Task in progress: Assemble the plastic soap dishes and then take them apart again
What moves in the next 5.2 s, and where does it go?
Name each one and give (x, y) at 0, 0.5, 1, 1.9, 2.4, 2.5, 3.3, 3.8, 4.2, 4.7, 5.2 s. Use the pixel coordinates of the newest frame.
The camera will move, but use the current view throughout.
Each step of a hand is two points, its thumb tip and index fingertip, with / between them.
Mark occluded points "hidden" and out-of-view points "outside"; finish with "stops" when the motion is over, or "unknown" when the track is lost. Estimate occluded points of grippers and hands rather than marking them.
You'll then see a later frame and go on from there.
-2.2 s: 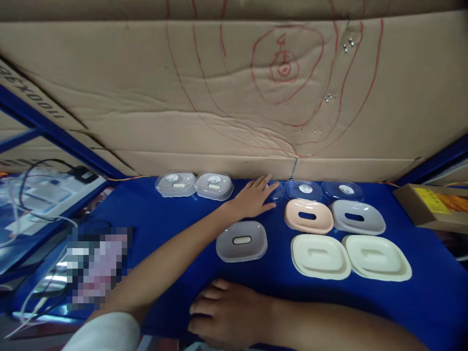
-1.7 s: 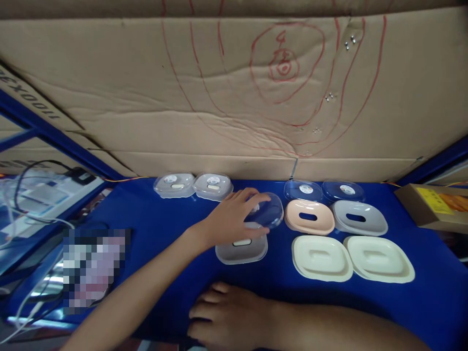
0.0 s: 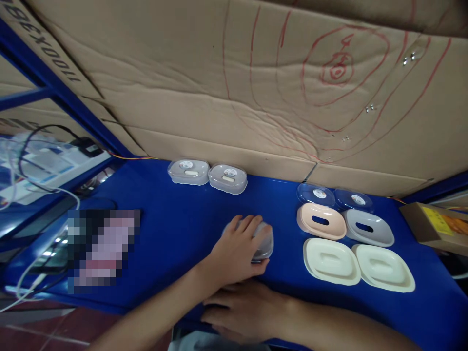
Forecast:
clear soap dish lid: (262, 239) (240, 221) (238, 221) (253, 210) (263, 187) (266, 183) stops
gray soap dish: (262, 246) (243, 224) (240, 225) (253, 216) (263, 191) stops
peach slotted soap dish: (321, 221) (321, 221) (321, 221) (321, 221) (321, 221) (321, 221) (255, 219) (251, 218) (269, 254) (268, 257) (300, 249)
cream soap dish base: (331, 261) (331, 261) (331, 261) (331, 261) (331, 261) (331, 261) (269, 260) (265, 259) (265, 259) (265, 259) hidden
left hand: (265, 258)/(269, 229) (250, 231)/(250, 209) (246, 232)/(251, 213) (278, 227)/(275, 206) (288, 198)/(281, 184) (298, 209)/(293, 191) (258, 261)/(272, 245) (249, 238)/(249, 208) (262, 282)/(270, 239) (256, 282)/(270, 242) (288, 264)/(294, 241)
right hand: (209, 330)/(204, 321) (208, 332)/(207, 321) (208, 332)/(208, 320) (208, 331)/(205, 319) (208, 334)/(204, 318) (208, 334)/(205, 318) (208, 331)/(208, 319) (209, 329)/(205, 317) outside/(208, 344) outside/(205, 345) (211, 349)/(203, 342)

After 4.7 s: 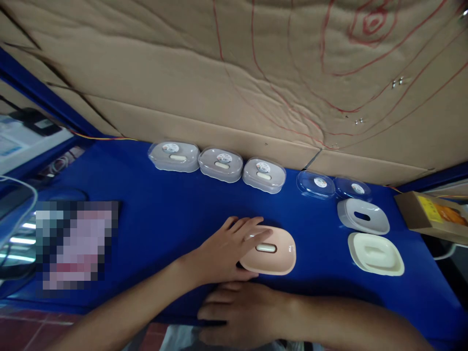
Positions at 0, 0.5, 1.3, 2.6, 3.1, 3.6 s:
peach slotted soap dish: (268, 250) (301, 241) (317, 265) stops
clear soap dish lid: (316, 184) (316, 184) (328, 183) (313, 260) stops
left hand: (255, 273)/(270, 234) (288, 255)/(293, 232) (324, 200)/(328, 173) (307, 292)/(319, 255) (313, 304)/(323, 256) (304, 294)/(320, 255)

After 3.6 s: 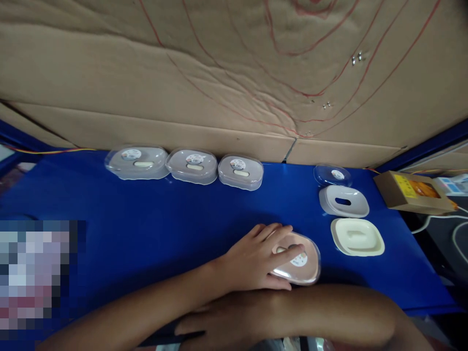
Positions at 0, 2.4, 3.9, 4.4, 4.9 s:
clear soap dish lid: (297, 257) (285, 171) stops
gray slotted soap dish: (344, 202) (279, 216) (254, 270) (254, 248) (242, 244)
cream soap dish base: (358, 237) (289, 262) (237, 258) (237, 258) hidden
clear soap dish lid: (333, 175) (333, 175) (333, 187) (302, 218) (249, 239)
left hand: (289, 289)/(302, 248) (279, 264)/(293, 239) (241, 302)/(254, 251) (241, 281)/(247, 231) (241, 280)/(233, 211)
right hand: (190, 346)/outside (210, 329)/(205, 314) (325, 197)/(338, 181) (301, 236)/(301, 203) (257, 265)/(248, 224)

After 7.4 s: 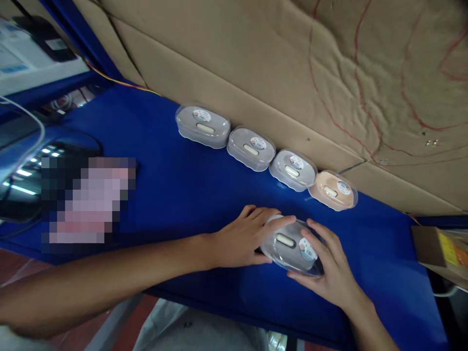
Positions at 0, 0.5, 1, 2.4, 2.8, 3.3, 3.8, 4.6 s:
gray slotted soap dish: (287, 247) (285, 247) (284, 248) hidden (369, 211) (365, 210) (370, 213) (370, 213)
clear soap dish lid: (293, 246) (288, 243) (286, 244) hidden (372, 208) (370, 207) (375, 210) (375, 210)
clear soap dish lid: (203, 122) (203, 122) (203, 122) (203, 122) (203, 122) (201, 128) (239, 195) (288, 221)
gray slotted soap dish: (203, 129) (203, 129) (203, 129) (203, 129) (203, 129) (200, 135) (238, 203) (261, 236)
left hand: (272, 260)/(294, 219) (273, 267)/(294, 216) (276, 267)/(293, 220) (271, 251)/(290, 230) (268, 226)/(282, 207) (217, 149)/(212, 126) (239, 212)/(248, 197) (240, 255)/(255, 199)
right hand: (290, 269)/(301, 231) (282, 273)/(292, 229) (282, 268)/(290, 229) unknown

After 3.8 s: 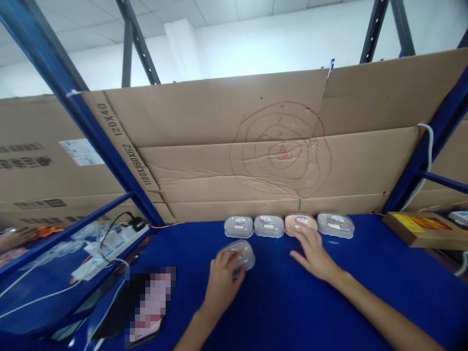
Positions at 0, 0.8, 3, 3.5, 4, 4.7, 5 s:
clear soap dish lid: (238, 255) (271, 255) (262, 243) stops
gray slotted soap dish: (238, 260) (265, 281) (263, 260) (259, 268) (258, 267) (257, 266) (250, 267)
cream soap dish base: hidden (262, 273) (278, 319) (262, 313) (264, 307) (259, 304) (260, 307)
left hand: (241, 266)/(244, 253) (260, 314)/(250, 254) (268, 346)/(272, 347) (271, 349)/(276, 350) (271, 345)/(266, 309) (281, 295)/(277, 268) (280, 258)/(273, 242)
right hand: (294, 252)/(291, 232) (278, 280)/(274, 249) (273, 281)/(271, 274) (268, 296)/(263, 277) (270, 294)/(264, 273) (273, 271)/(266, 251) (284, 252)/(277, 244)

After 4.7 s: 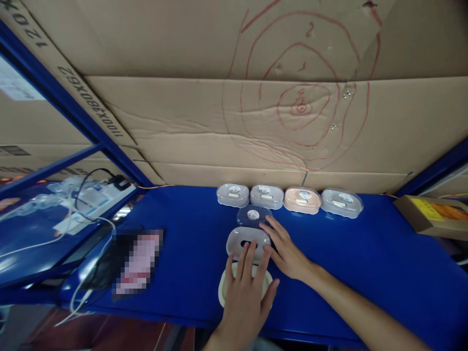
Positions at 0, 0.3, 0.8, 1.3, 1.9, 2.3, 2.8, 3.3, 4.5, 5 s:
clear soap dish lid: (254, 216) (255, 217) (232, 221) (198, 199) (203, 192) stops
gray slotted soap dish: (248, 244) (240, 243) (212, 250) (182, 220) (196, 211) stops
cream soap dish base: (245, 290) (248, 289) (222, 298) (190, 250) (193, 241) (182, 242) (189, 239) stops
clear soap dish lid: (233, 191) (233, 191) (233, 191) (233, 191) (233, 191) (233, 191) (235, 204) (238, 219) (235, 194) (235, 194)
gray slotted soap dish: (233, 197) (233, 197) (233, 197) (233, 197) (233, 197) (233, 197) (236, 210) (242, 238) (241, 230) (235, 212)
cream soap dish base: hidden hidden hidden hidden hidden hidden hidden (244, 235) (233, 250) (242, 240)
left hand: (271, 272)/(270, 246) (274, 235)/(268, 216) (241, 238)/(239, 222) (210, 206)/(207, 196) (211, 234)/(204, 217) (206, 239)/(210, 224) (235, 223)/(239, 209) (241, 229)/(240, 204) (248, 235)/(246, 211) (234, 226)/(243, 206)
right hand: (265, 246)/(260, 226) (280, 229)/(272, 219) (277, 229)/(272, 219) (273, 232)/(270, 221) (271, 234)/(268, 224) (270, 235)/(267, 224) (268, 240)/(264, 227) (262, 253)/(260, 227) (266, 248)/(259, 225) (267, 247)/(260, 239)

